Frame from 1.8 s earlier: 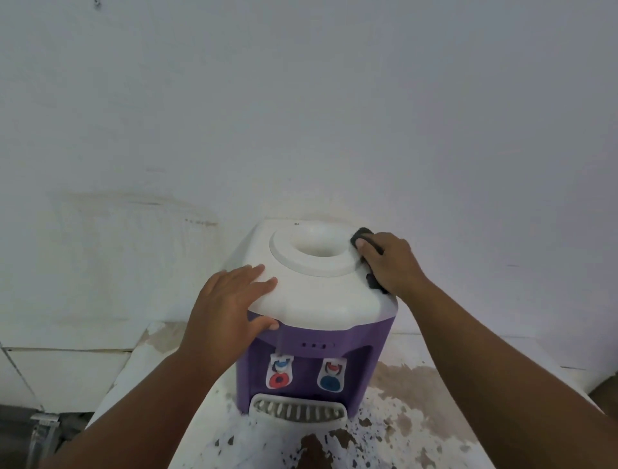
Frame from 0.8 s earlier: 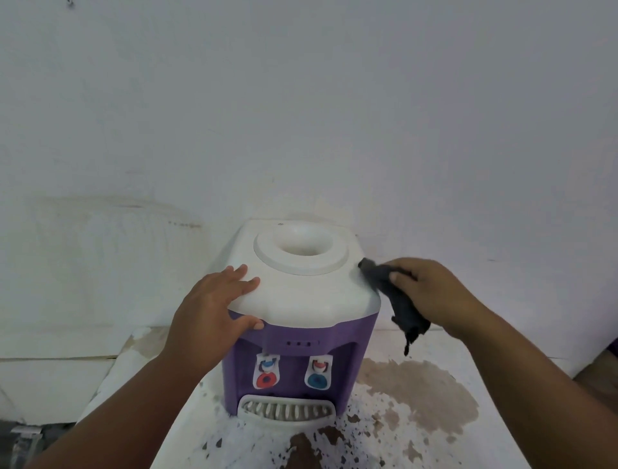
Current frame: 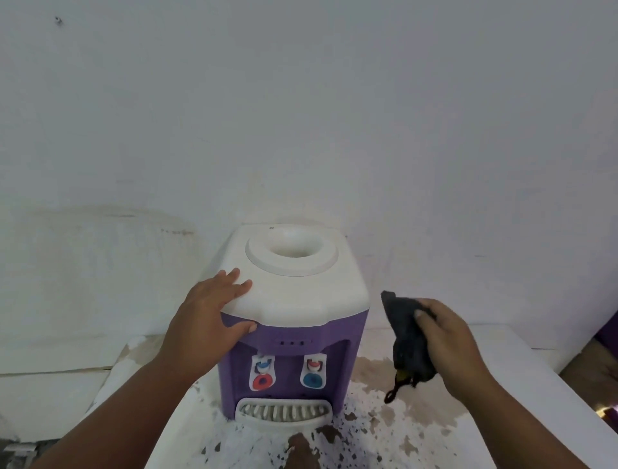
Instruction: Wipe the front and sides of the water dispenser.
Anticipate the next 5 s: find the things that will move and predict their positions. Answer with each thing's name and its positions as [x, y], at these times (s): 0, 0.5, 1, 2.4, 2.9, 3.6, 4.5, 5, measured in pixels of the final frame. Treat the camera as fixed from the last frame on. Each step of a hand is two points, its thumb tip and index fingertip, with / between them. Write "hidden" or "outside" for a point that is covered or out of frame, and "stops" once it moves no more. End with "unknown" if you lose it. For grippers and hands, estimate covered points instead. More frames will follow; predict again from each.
dark gray and yellow cleaning cloth: [408, 338] [352, 284] [343, 279] [296, 306] [365, 293] [321, 307] [302, 337] [309, 337]
left hand: [254, 325]/[246, 278] [255, 322]/[245, 277] [250, 318]/[249, 279] [230, 326]/[226, 289] [222, 318]/[223, 289] [233, 329]/[224, 295] [246, 331]/[228, 287] [242, 342]/[229, 286]
right hand: [418, 308]/[403, 305] [349, 258]/[341, 264] [341, 284]/[339, 266] [305, 336]/[286, 324] [368, 287]/[364, 262] [301, 321]/[298, 300] [280, 356]/[271, 339] [292, 349]/[286, 329]

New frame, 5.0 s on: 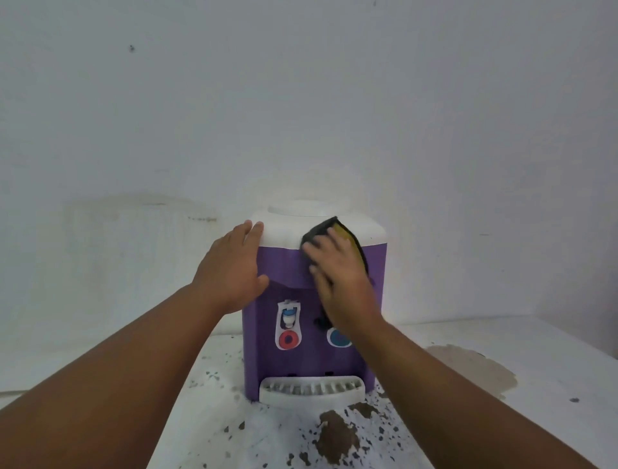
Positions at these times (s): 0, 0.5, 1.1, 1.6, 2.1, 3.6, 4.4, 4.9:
dark gray and yellow cleaning cloth: [334, 250] [390, 295] [345, 280] [340, 289] [332, 284] [387, 264] [405, 275] [355, 234]
right hand: [318, 264]/[311, 244] [393, 285]/[387, 266] [341, 278]/[343, 266] [337, 285]/[340, 273] [329, 288]/[330, 273] [389, 253]/[392, 238] [437, 251]/[420, 251] [325, 236]/[323, 223]

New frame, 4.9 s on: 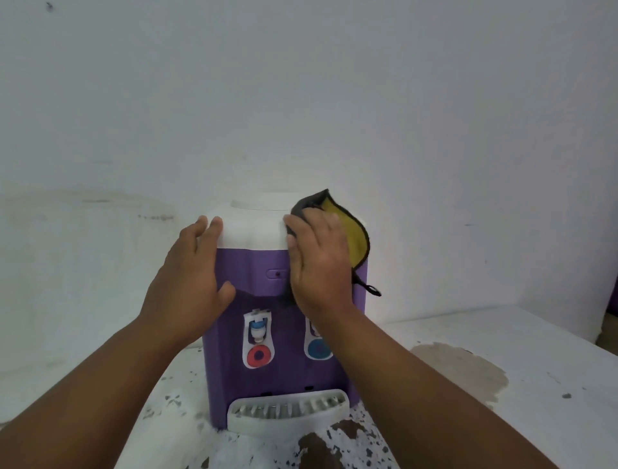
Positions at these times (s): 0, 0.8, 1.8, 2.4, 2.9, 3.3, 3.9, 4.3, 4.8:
dark gray and yellow cleaning cloth: [333, 230] [363, 241] [232, 283] [267, 232] [221, 256] [221, 236] [217, 285] [214, 293] [214, 312]
left hand: [234, 280]/[213, 217] [226, 289]/[210, 221] [186, 263]/[192, 251] [292, 255]/[281, 208] [207, 254]/[197, 212] [254, 240]/[237, 205] [227, 277]/[181, 245] [233, 291]/[194, 267] [233, 308]/[205, 304]
right hand: [297, 233]/[295, 219] [327, 240]/[334, 213] [323, 215]/[299, 202] [332, 236]/[326, 210] [328, 236]/[325, 213] stops

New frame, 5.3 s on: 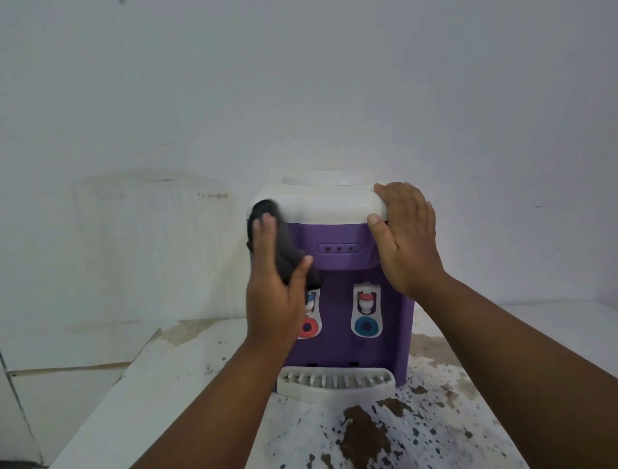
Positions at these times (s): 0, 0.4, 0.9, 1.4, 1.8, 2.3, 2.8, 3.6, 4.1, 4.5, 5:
dark gray and yellow cleaning cloth: [280, 244] [273, 282] [295, 263] [317, 271] [266, 265] [267, 284] [273, 334] [320, 397] [428, 377] [424, 277] [416, 270]
left hand: [306, 255]/[271, 216] [288, 305]/[281, 265] [321, 285]/[307, 240] [327, 304]/[327, 258] [287, 272]/[248, 234] [287, 280]/[256, 277] [287, 329]/[263, 334] [308, 346]/[313, 348] [277, 346]/[299, 342] [284, 321]/[255, 297] [278, 321]/[261, 292]
right hand: [372, 216]/[377, 190] [371, 217]/[377, 190] [372, 216]/[377, 190] [383, 215]/[379, 189] [379, 216]/[379, 189] [377, 216]/[379, 190] [376, 217]/[380, 190] [333, 363]/[330, 333] [450, 342]/[435, 351] [427, 271]/[418, 268] [389, 272]/[424, 256]

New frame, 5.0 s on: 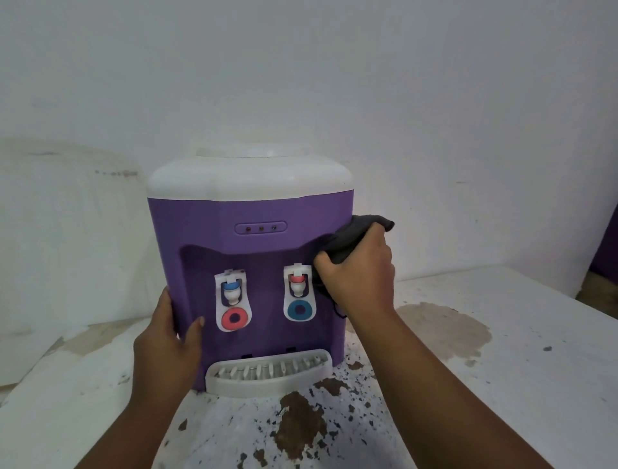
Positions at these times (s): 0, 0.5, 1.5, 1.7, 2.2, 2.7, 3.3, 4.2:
dark gray and yellow cleaning cloth: [348, 247] [339, 282] [335, 306] [335, 326] [352, 317] [353, 270] [343, 274] [348, 216]
right hand: [320, 250]/[355, 232] [321, 277]/[340, 277] [319, 299]/[336, 300] [320, 316]/[336, 317] [340, 308]/[347, 307] [344, 279]/[353, 262] [345, 256]/[342, 265] [335, 211]/[342, 212]

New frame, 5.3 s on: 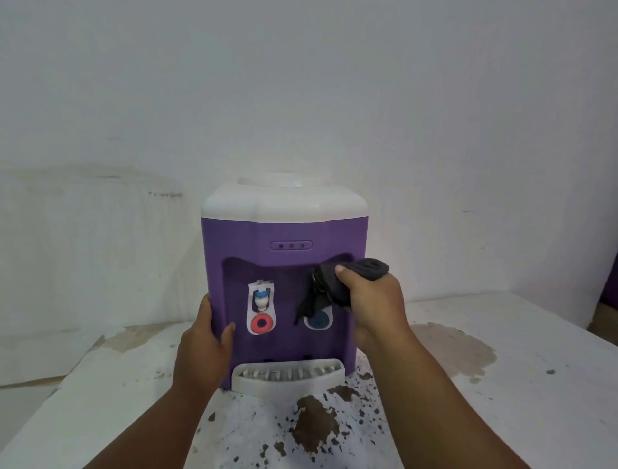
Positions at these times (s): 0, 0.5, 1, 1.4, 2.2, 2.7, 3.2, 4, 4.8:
dark gray and yellow cleaning cloth: [336, 280] [279, 269] [212, 288] [244, 292] [344, 301] [341, 349] [336, 270] [316, 290] [323, 305]
left hand: [236, 319]/[214, 293] [232, 319]/[213, 291] [223, 348]/[217, 339] [229, 335]/[214, 306] [234, 321]/[211, 290] [231, 322]/[205, 296] [232, 323]/[205, 298] [232, 323]/[212, 296] [234, 323]/[214, 298]
right hand: [337, 267]/[348, 265] [286, 261]/[290, 254] [214, 284]/[225, 277] [249, 295]/[238, 279] [338, 320]/[346, 313] [337, 362]/[336, 359] [323, 293]/[329, 274] [327, 301]/[323, 272] [326, 313]/[331, 306]

